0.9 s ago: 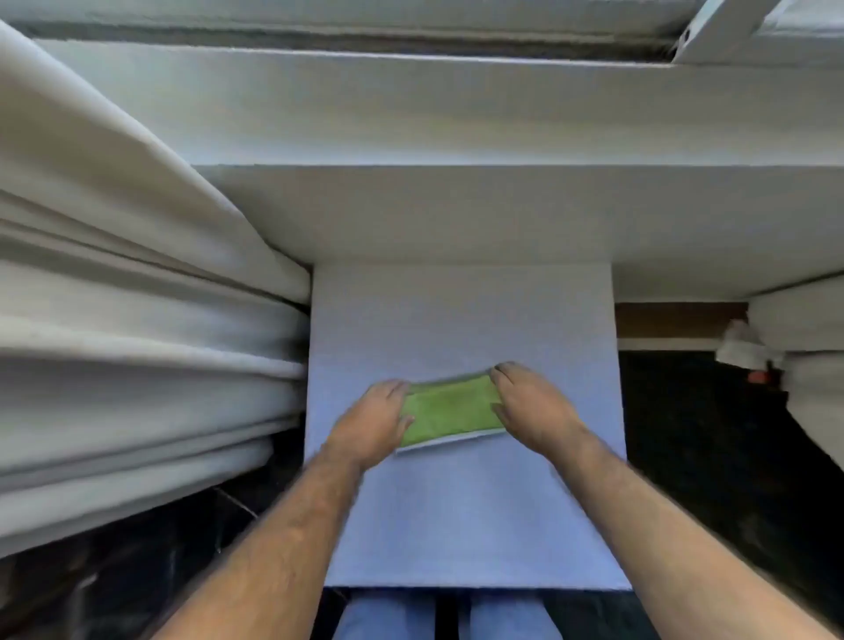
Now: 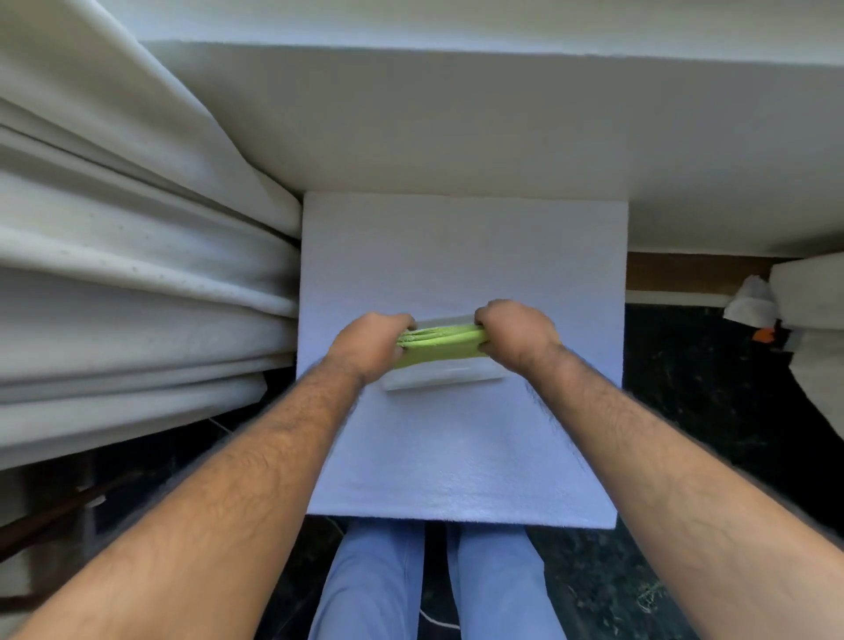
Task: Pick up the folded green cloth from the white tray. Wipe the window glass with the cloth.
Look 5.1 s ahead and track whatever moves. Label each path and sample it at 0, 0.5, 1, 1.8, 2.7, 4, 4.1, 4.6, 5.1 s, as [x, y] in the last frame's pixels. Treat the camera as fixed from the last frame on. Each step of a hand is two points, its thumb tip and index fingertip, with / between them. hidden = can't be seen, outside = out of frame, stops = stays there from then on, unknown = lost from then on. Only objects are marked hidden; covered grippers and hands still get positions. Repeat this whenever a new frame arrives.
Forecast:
folded green cloth: [442, 343] outside hidden hidden hidden hidden hidden hidden hidden
left hand: [394, 343]/[410, 327] [350, 43]/outside unknown
right hand: [489, 339]/[482, 327] outside unknown

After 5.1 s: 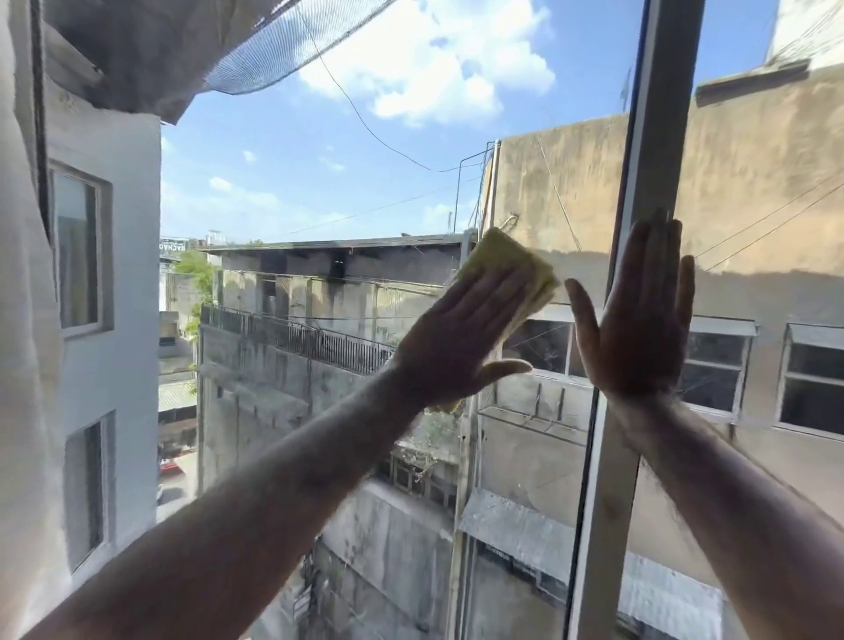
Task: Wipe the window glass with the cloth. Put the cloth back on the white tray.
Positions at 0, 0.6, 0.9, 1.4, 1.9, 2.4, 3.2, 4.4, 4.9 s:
folded green cloth: [485, 298] [474, 282] [325, 329] [378, 363] [429, 339] [410, 245] [427, 310] outside outside
left hand: [530, 359]/[524, 277] [527, 323]/[504, 245] [378, 329]/[322, 279] [420, 394]/[396, 323] [463, 392]/[453, 314] [477, 246]/[418, 184] [393, 264]/[412, 227] outside/[311, 632] outside
right hand: [576, 277]/[657, 222] [579, 272]/[660, 219] [578, 272]/[660, 219] [575, 274]/[658, 221] [579, 273]/[658, 220] [579, 272]/[660, 219] [579, 273]/[659, 221] [465, 636]/[456, 639] outside

